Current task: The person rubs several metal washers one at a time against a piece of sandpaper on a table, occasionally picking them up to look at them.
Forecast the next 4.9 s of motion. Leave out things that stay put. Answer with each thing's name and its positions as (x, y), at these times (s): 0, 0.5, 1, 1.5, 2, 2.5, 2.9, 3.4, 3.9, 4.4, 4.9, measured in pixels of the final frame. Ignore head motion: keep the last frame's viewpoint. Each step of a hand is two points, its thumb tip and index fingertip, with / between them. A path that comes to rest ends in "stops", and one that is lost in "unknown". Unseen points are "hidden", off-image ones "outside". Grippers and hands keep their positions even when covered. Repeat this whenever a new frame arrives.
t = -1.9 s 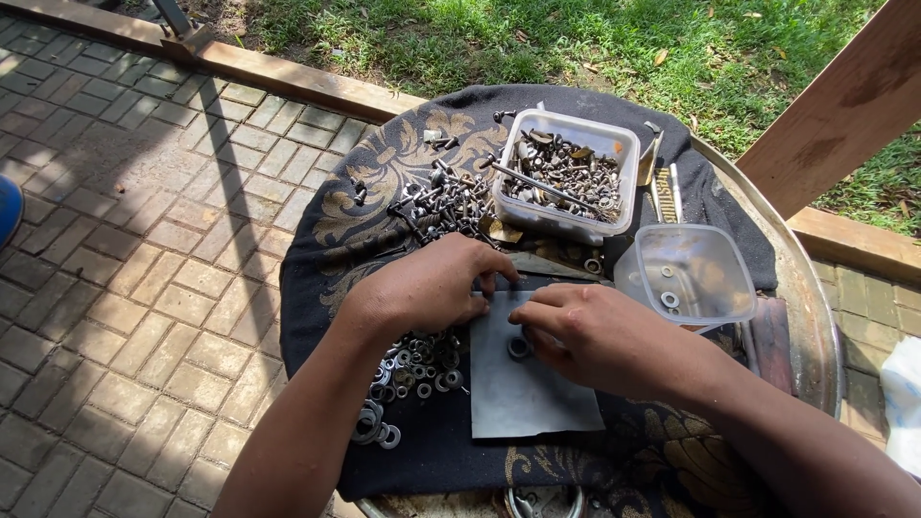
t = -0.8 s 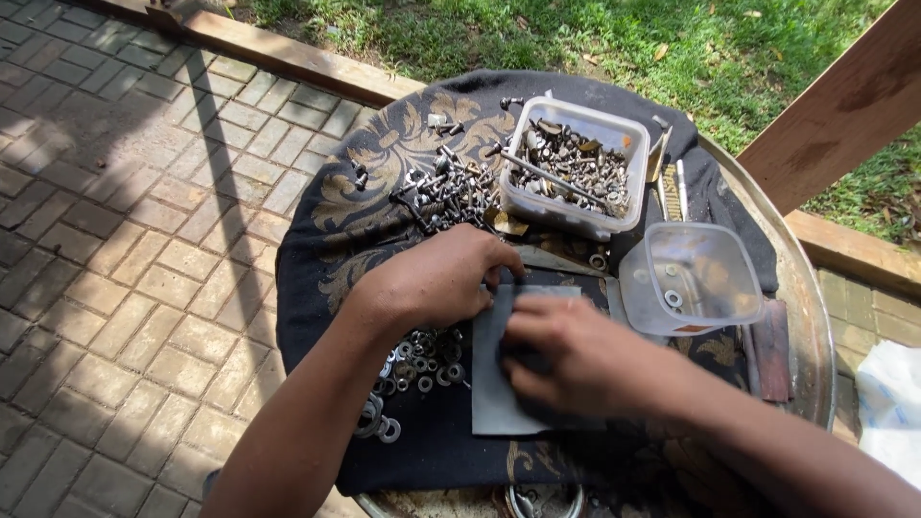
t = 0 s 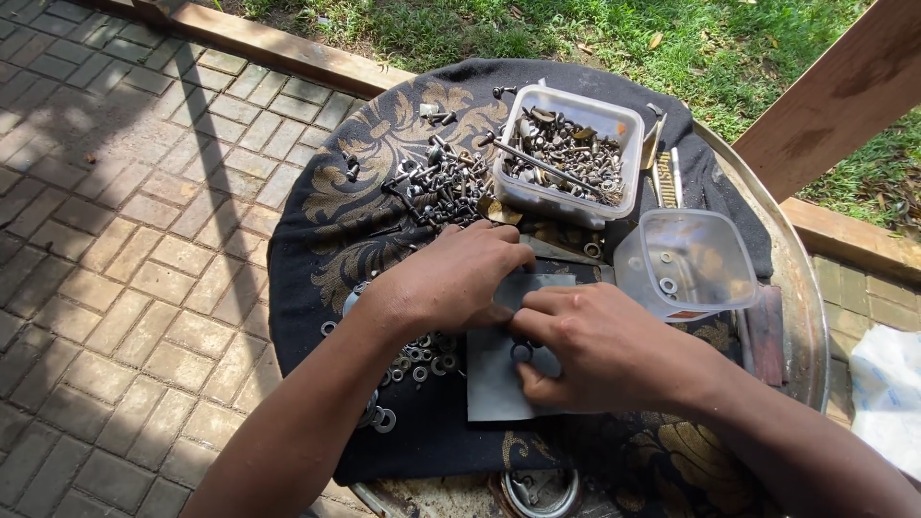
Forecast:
gray sandpaper sheet: (521, 350) (507, 330) (491, 304) (495, 306) (496, 307) (485, 308) stops
thick dark metal ring washer: (521, 351) (547, 319) (509, 344) (500, 366) (513, 340) (523, 322) (508, 362) (519, 330) (515, 334) (505, 366) (506, 364)
left hand: (511, 315)/(519, 275) (459, 281)/(481, 227) (455, 256)/(460, 226) (479, 341)/(511, 265) (481, 332)/(503, 259) (500, 344)/(485, 267) (497, 331)/(487, 257) (499, 332)/(483, 262) (495, 323)/(483, 260) stops
right hand: (525, 367)/(529, 347) (548, 333)/(556, 318) (508, 357)/(524, 342) (498, 378)/(514, 367) (508, 354)/(525, 342) (518, 332)/(542, 320) (509, 376)/(523, 361) (513, 342)/(539, 331) (512, 341)/(525, 337) (502, 372)/(515, 362) (498, 376)/(523, 362)

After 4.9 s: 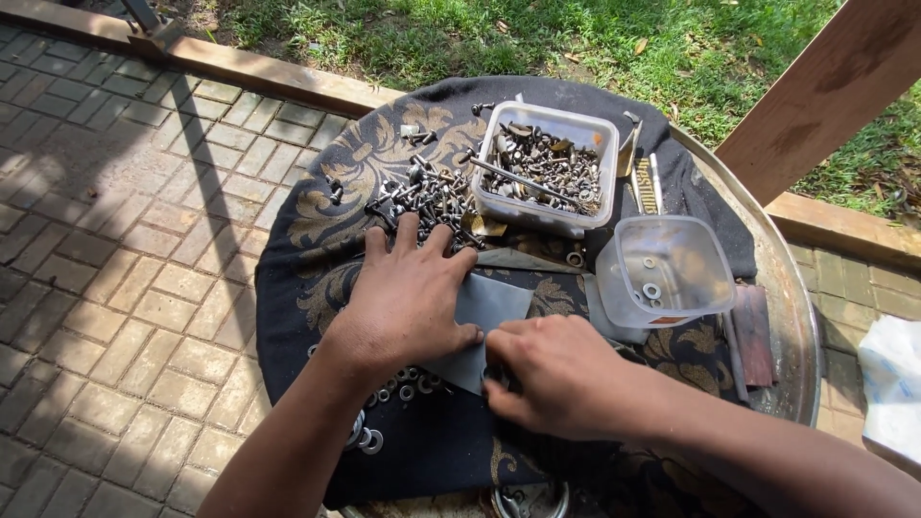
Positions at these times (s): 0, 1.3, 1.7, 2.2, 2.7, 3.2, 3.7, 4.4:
thick dark metal ring washer: (492, 373) (499, 363) (500, 345) (504, 326) (507, 319) (507, 333) (504, 346) (503, 324)
right hand: (484, 384)/(509, 370) (494, 377)/(514, 362) (495, 358)/(512, 348) (497, 331)/(515, 328) (501, 323)/(514, 321) (495, 331)/(510, 338) (494, 349)/(510, 346) (516, 305)/(525, 311)

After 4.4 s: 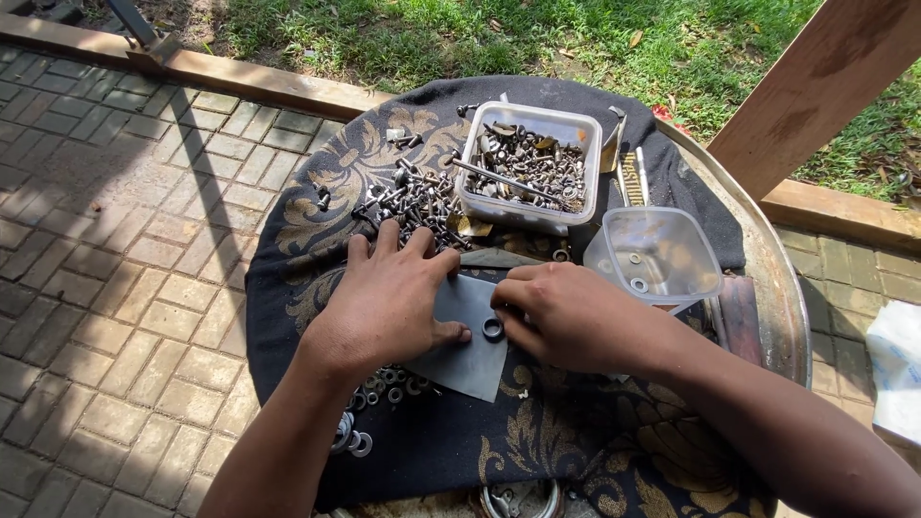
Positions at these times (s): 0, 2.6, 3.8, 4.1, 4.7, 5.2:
thick dark metal ring washer: (492, 329) (492, 329) (481, 378) (479, 381) (483, 385) (489, 379)

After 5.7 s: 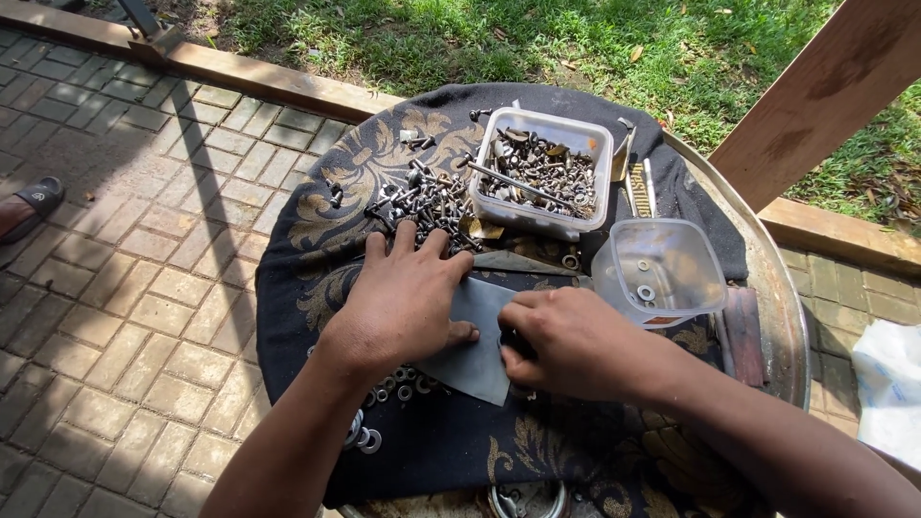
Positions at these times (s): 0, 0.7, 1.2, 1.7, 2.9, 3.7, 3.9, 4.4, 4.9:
thick dark metal ring washer: (508, 338) (486, 397) (503, 319) (500, 337) hidden hidden hidden hidden hidden
right hand: (503, 360)/(520, 349) (494, 392)/(507, 380) (495, 345)/(514, 332) (492, 362)/(512, 348) (479, 364)/(482, 369) (491, 365)/(481, 357) (497, 344)/(489, 339) stops

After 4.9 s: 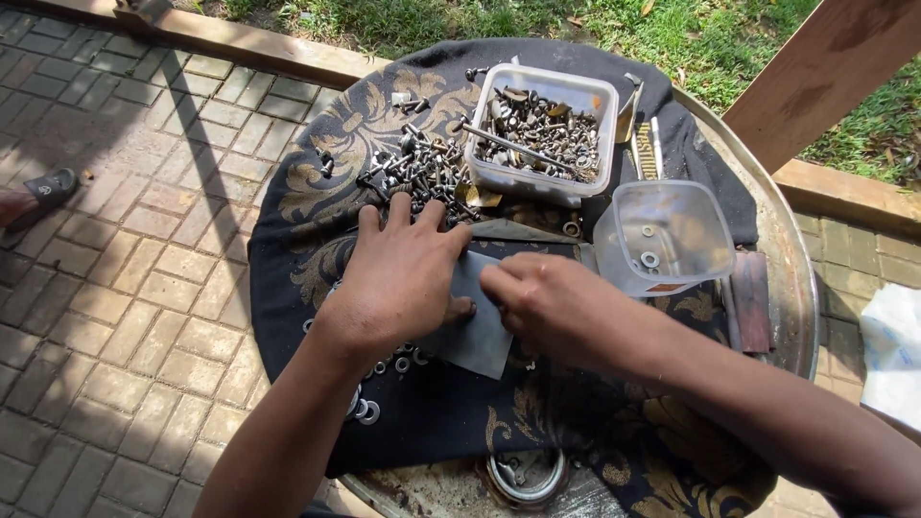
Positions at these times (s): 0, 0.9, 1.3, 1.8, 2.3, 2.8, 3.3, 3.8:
thick dark metal ring washer: hidden (504, 285) (497, 317) (487, 338) (486, 340) (479, 348) hidden hidden
right hand: (505, 319)/(494, 312) (511, 293)/(504, 282) (514, 320)/(499, 322) (487, 340)/(480, 336) (490, 341)/(478, 339) (482, 350)/(468, 347) (499, 364)/(452, 356) (497, 384)/(436, 374)

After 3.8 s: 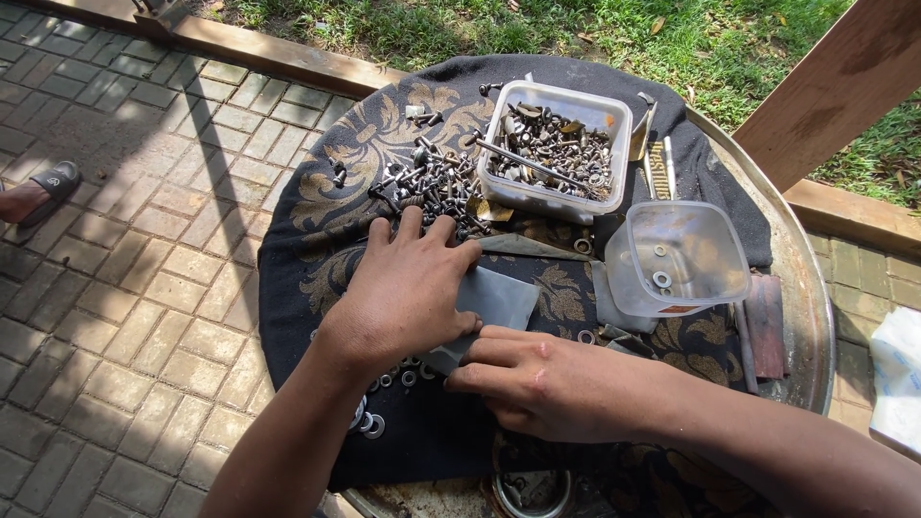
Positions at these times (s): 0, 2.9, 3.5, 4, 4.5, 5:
gray sandpaper sheet: (463, 318) (463, 318) (474, 313) (472, 313) (477, 327) (484, 317)
small silver washer: hidden hidden (413, 369) (461, 356) (513, 342) (513, 330)
left hand: (477, 318)/(471, 260) (566, 507)/(618, 507) (513, 311)/(500, 237) (510, 307)/(492, 246) (506, 299)/(488, 242) (503, 307)/(485, 243)
right hand: (505, 397)/(444, 384) (519, 340)/(548, 340) (443, 415)/(420, 383) (481, 404)/(467, 392) (545, 345)/(546, 348) (530, 366)/(530, 351)

